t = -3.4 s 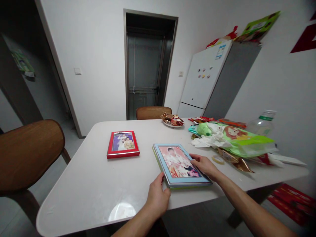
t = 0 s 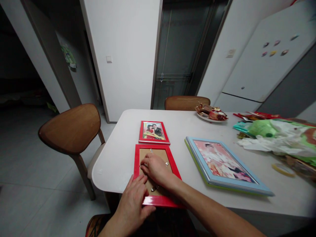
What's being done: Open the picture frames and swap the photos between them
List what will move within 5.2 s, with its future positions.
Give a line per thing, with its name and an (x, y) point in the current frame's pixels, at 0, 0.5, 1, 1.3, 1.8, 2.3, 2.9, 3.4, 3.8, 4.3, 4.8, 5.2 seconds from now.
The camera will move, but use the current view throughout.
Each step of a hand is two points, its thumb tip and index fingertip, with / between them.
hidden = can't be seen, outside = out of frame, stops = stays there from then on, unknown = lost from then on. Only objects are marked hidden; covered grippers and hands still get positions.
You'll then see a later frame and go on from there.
brown frame backing board: (157, 172) (155, 174) (155, 173) (157, 170) (121, 166) (108, 172) stops
purple wedding photo: (0, 0) (0, 0) (0, 0) (0, 0) (0, 0) (161, 172) (137, 162) (132, 173) (133, 172) (129, 160) (164, 171) (162, 171)
left hand: (150, 207)/(149, 197) (151, 211)/(150, 198) (150, 210)/(150, 196) (151, 205)/(147, 176) (107, 169)/(102, 162) (124, 179)/(124, 166) (137, 177)/(132, 157) (118, 186)/(116, 174) (125, 195)/(129, 176) (130, 185)/(135, 164) (146, 176)/(137, 160) (155, 202)/(154, 180)
right hand: (143, 165)/(143, 167) (151, 153)/(151, 155) (155, 172)/(155, 162) (161, 174)/(157, 162) (170, 164)/(169, 154) (177, 166)/(177, 151) (174, 162)/(175, 149) (177, 165)/(176, 156) (158, 166)/(155, 155) (138, 158)/(143, 137) (174, 163)/(167, 152) (171, 162)/(163, 151)

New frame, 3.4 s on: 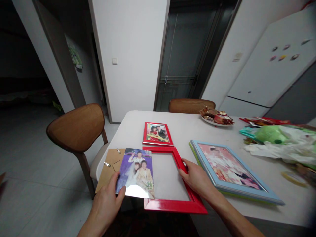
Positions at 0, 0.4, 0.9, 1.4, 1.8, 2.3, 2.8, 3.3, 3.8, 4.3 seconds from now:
brown frame backing board: (113, 170) (113, 170) (113, 170) (113, 170) (113, 170) (113, 170) (120, 170) (148, 172) (166, 172) (165, 173)
purple wedding photo: (136, 173) (138, 173) (136, 160) (172, 173) (168, 172) (165, 173) (166, 175) (166, 175) hidden hidden
left hand: (122, 185)/(121, 173) (130, 195)/(133, 176) (136, 185)/(141, 165) (152, 177)/(142, 160) (160, 203)/(158, 182) (162, 204)/(161, 188) (111, 190)/(113, 176) (144, 193)/(144, 177) (166, 203)/(163, 183) (163, 212)/(159, 200)
right hand: (182, 168)/(180, 159) (162, 168)/(159, 156) (144, 158)/(149, 138) (179, 166)/(172, 154) (176, 164)/(167, 153) (172, 162)/(174, 160) (131, 186)/(132, 172) (166, 191)/(157, 170) (182, 193)/(174, 179) (176, 173)/(170, 167)

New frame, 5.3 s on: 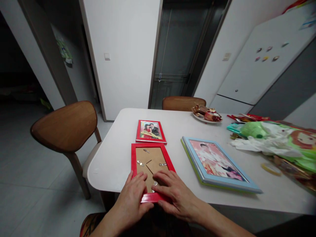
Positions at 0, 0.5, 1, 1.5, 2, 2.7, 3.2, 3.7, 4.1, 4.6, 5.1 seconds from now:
red picture frame: (154, 171) (152, 172) (153, 173) (153, 172) (171, 163) (223, 157) (219, 160) stops
red picture frame: (151, 131) (151, 131) (151, 131) (151, 131) (151, 131) (151, 131) (151, 130) (151, 165) (152, 156) (145, 163) (149, 167)
brown frame backing board: (153, 170) (151, 171) (152, 172) (153, 172) (170, 158) hidden hidden hidden hidden hidden hidden
photo of couple with red dress: (151, 130) (151, 130) (151, 130) (151, 130) (151, 130) (151, 130) (151, 128) (151, 163) (150, 155) hidden hidden
left hand: (150, 205)/(148, 195) (150, 209)/(148, 196) (149, 211)/(147, 197) (150, 212)/(149, 194) (166, 194)/(162, 189) (208, 177)/(209, 162) (160, 147)/(158, 136) (148, 196)/(151, 179) (141, 187)/(139, 168) (132, 185)/(125, 169) (133, 192)/(131, 174)
right hand: (160, 201)/(151, 191) (143, 167)/(141, 169) (144, 157)/(142, 157) (147, 145)/(149, 147) (168, 164)/(160, 166) (237, 154)/(233, 148) (211, 152)/(206, 145) (171, 164)/(169, 154) (171, 155)/(169, 147) (150, 173)/(146, 162) (152, 183)/(143, 177)

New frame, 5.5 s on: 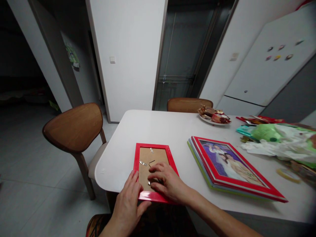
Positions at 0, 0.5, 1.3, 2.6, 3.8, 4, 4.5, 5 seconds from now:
red picture frame: (156, 171) (156, 170) (158, 171) (159, 170) (164, 170) (164, 172) stops
brown frame backing board: (155, 170) (155, 170) (158, 171) (120, 167) (112, 169) stops
photo of couple with red dress: hidden hidden hidden (158, 169) (134, 164) (136, 166) (139, 168) (139, 153)
left hand: (145, 198)/(144, 190) (148, 203)/(147, 193) (148, 203)/(146, 193) (112, 165)/(109, 158) (123, 174)/(112, 160) (119, 180)/(111, 168) (123, 184)/(124, 171) (140, 178)/(144, 158)
right hand: (152, 182)/(147, 179) (144, 155)/(144, 158) (171, 166)/(164, 165) (174, 167)/(173, 155) (176, 163)/(175, 152) (178, 165)/(176, 155) (172, 164)/(171, 154) (148, 155)/(154, 139)

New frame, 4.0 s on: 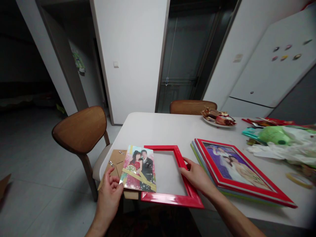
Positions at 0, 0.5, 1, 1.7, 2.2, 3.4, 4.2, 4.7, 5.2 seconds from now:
brown frame backing board: (117, 167) (117, 167) (117, 167) (117, 167) (117, 167) (128, 165) (166, 169) stops
photo of couple with red dress: (139, 168) (142, 170) (142, 155) (171, 173) (167, 169) (168, 172) hidden hidden hidden
left hand: (123, 181)/(116, 169) (127, 185)/(128, 172) (143, 179)/(147, 159) (150, 174)/(147, 163) (156, 189)/(161, 179) (125, 186)/(123, 172) (164, 195)/(162, 180) (163, 201)/(160, 192) (162, 202)/(160, 192)
right hand: (181, 167)/(179, 157) (175, 166)/(173, 157) (151, 157)/(156, 141) (180, 167)/(174, 153) (175, 160)/(169, 154) (142, 188)/(136, 166) (181, 190)/(175, 178) (178, 167)/(173, 165) (180, 168)/(174, 168)

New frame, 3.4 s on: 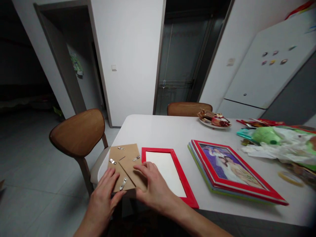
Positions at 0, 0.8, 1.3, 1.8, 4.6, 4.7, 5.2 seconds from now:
red picture frame: (165, 175) (162, 173) (162, 172) (163, 173) (158, 167) (164, 170) (174, 162)
brown frame backing board: (126, 167) (163, 171) (163, 171) (163, 172) (172, 171) (179, 172) (194, 150)
left hand: (123, 189)/(121, 175) (162, 197)/(160, 182) (161, 204)/(158, 194) (160, 205)/(158, 195) (161, 200)/(157, 190) (163, 198)/(158, 190) (183, 184)/(171, 171)
right hand: (140, 190)/(133, 169) (179, 192)/(172, 180) (175, 169)/(171, 168) (177, 170)/(172, 170) (154, 148)/(155, 146) (161, 147)/(161, 145) (175, 168)/(166, 162)

